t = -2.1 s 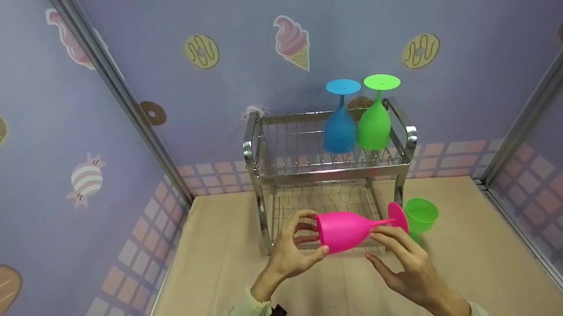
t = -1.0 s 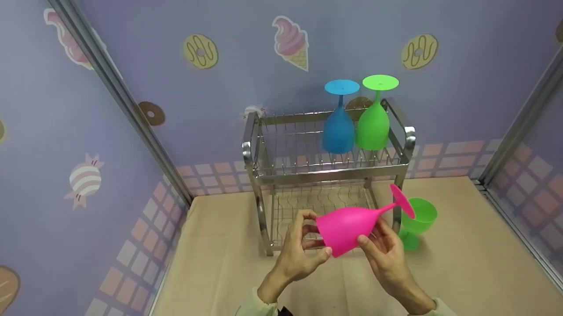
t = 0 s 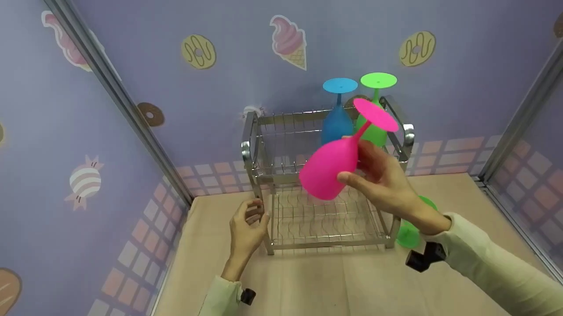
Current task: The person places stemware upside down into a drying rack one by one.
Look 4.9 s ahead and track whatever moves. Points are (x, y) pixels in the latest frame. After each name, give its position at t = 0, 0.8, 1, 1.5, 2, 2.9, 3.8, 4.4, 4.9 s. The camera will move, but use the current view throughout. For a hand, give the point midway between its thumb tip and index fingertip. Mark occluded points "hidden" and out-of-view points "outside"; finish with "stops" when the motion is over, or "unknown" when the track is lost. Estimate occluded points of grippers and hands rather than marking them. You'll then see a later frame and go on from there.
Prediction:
pink plastic wine glass: (336, 160) (301, 107) (299, 112) (297, 121) (297, 125) (302, 126) stops
right hand: (336, 156) (297, 102) (294, 107) (293, 115) (296, 119) (321, 114) (416, 146) (431, 197) (420, 215)

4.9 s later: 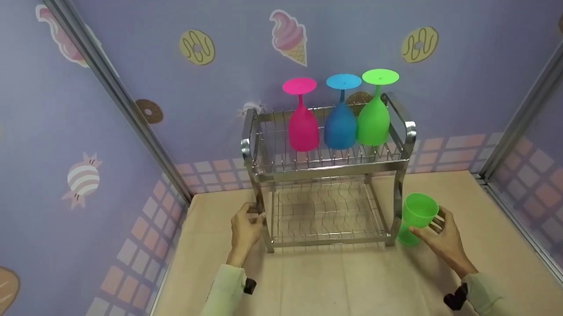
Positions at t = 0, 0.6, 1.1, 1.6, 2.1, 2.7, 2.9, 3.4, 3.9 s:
green plastic wine glass: (416, 216) (417, 216) (424, 214) (437, 213) (428, 218) (388, 232) (380, 235) (367, 236) (363, 235)
left hand: (260, 207) (260, 208) (260, 208) (261, 213) (279, 219) (311, 230) (317, 231) (331, 232) (334, 232)
right hand: (420, 213) (413, 217) (420, 214) (431, 212) (423, 218) (385, 229) (377, 233) (362, 234) (357, 234)

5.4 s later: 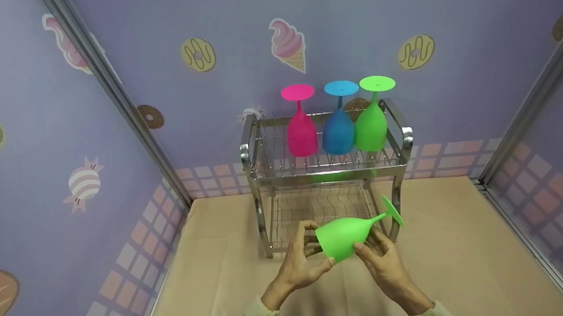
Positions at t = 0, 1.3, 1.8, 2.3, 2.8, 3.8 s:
green plastic wine glass: (350, 234) (331, 188) (300, 146) (275, 123) (266, 124) (264, 131)
left hand: (324, 238) (269, 219) (255, 213) (258, 211) stops
right hand: (355, 229) (329, 183) (295, 142) (270, 116) (261, 117) (262, 124)

